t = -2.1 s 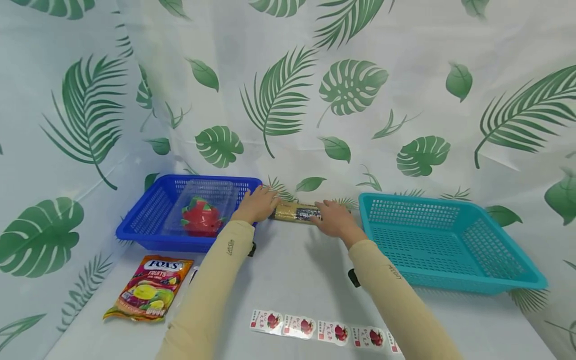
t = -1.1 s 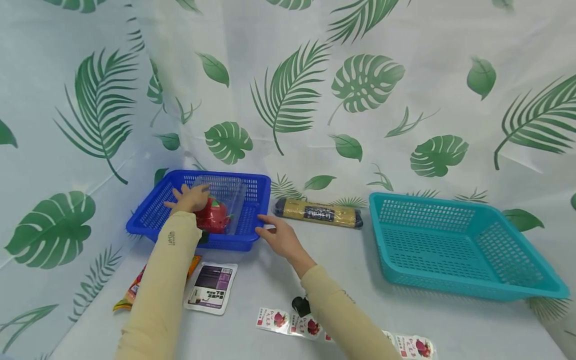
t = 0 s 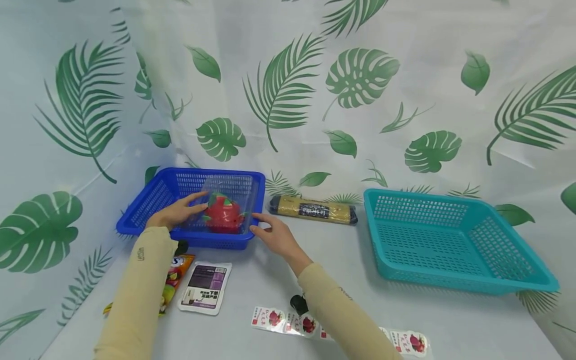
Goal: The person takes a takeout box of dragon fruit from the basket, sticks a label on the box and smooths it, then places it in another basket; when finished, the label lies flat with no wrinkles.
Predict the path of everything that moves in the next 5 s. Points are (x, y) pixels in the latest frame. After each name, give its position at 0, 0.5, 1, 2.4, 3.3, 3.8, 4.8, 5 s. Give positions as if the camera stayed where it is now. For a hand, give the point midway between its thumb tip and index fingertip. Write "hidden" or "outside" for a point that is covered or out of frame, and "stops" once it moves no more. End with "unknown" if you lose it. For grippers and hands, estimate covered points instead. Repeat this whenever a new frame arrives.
clear plastic box of dragon fruit: (224, 207) (224, 207) (221, 205) (257, 185) (290, 205) (305, 225) (308, 243) (309, 243)
left hand: (218, 199) (218, 197) (218, 194) (251, 171) (286, 194) (301, 214) (306, 228) (307, 228)
right hand: (262, 220) (262, 220) (262, 220) (293, 182) (319, 199) (333, 214) (336, 231) (336, 230)

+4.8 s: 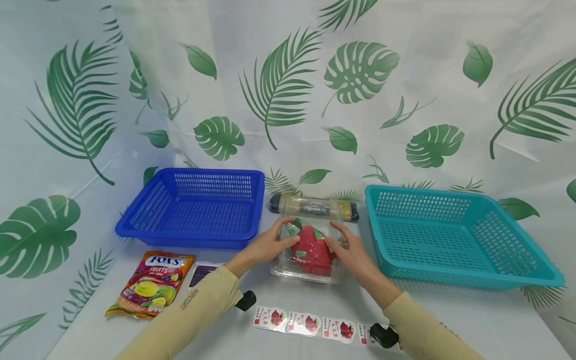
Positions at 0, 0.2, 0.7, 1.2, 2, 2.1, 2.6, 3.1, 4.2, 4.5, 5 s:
left hand: (307, 227) (307, 227) (306, 227) (297, 231) (299, 233) (299, 233) (300, 233) (294, 236) (331, 332) (352, 344) (379, 357)
right hand: (337, 229) (337, 229) (339, 230) (345, 238) (347, 237) (347, 237) (347, 236) (354, 243) (429, 341) stops

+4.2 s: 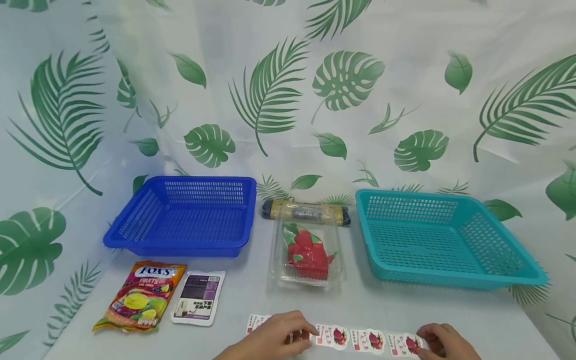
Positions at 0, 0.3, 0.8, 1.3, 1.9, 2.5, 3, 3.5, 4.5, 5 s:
left hand: (324, 337) (346, 349) (373, 359) (388, 343) (388, 343) unknown

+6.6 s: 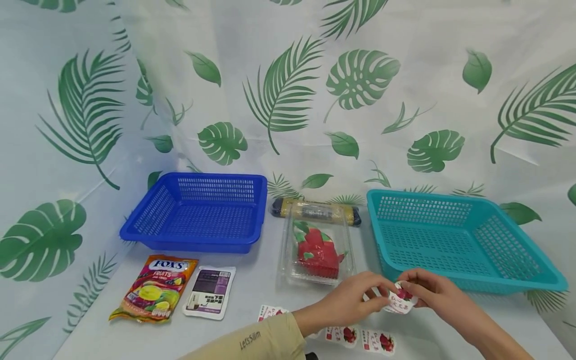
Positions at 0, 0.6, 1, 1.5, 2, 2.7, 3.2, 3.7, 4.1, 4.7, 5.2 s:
dragon fruit label sticker: (400, 299) (392, 287) (376, 264) (357, 241) (345, 231) (337, 231) (320, 225) (316, 224) stops
left hand: (402, 295) (395, 285) (385, 266) (367, 239) (358, 232) (343, 230) (326, 225) (322, 225) stops
right hand: (408, 282) (395, 266) (393, 244) (375, 236) (363, 231) (350, 225) (331, 221) stops

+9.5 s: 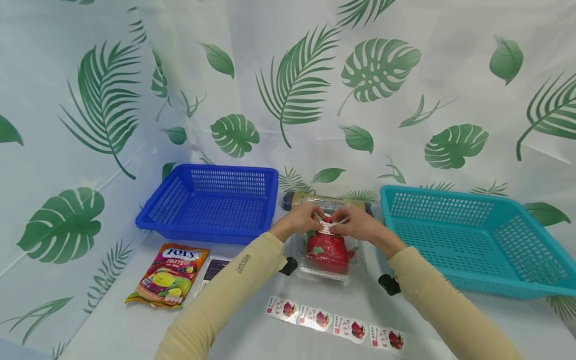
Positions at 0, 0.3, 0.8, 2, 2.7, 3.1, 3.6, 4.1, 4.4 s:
left hand: (333, 224) (334, 225) (333, 226) (334, 225) (334, 226) (333, 225) (328, 209) (322, 206) (318, 206)
right hand: (340, 225) (342, 226) (342, 225) (341, 223) (342, 223) (341, 222) (352, 215) (356, 214) (358, 214)

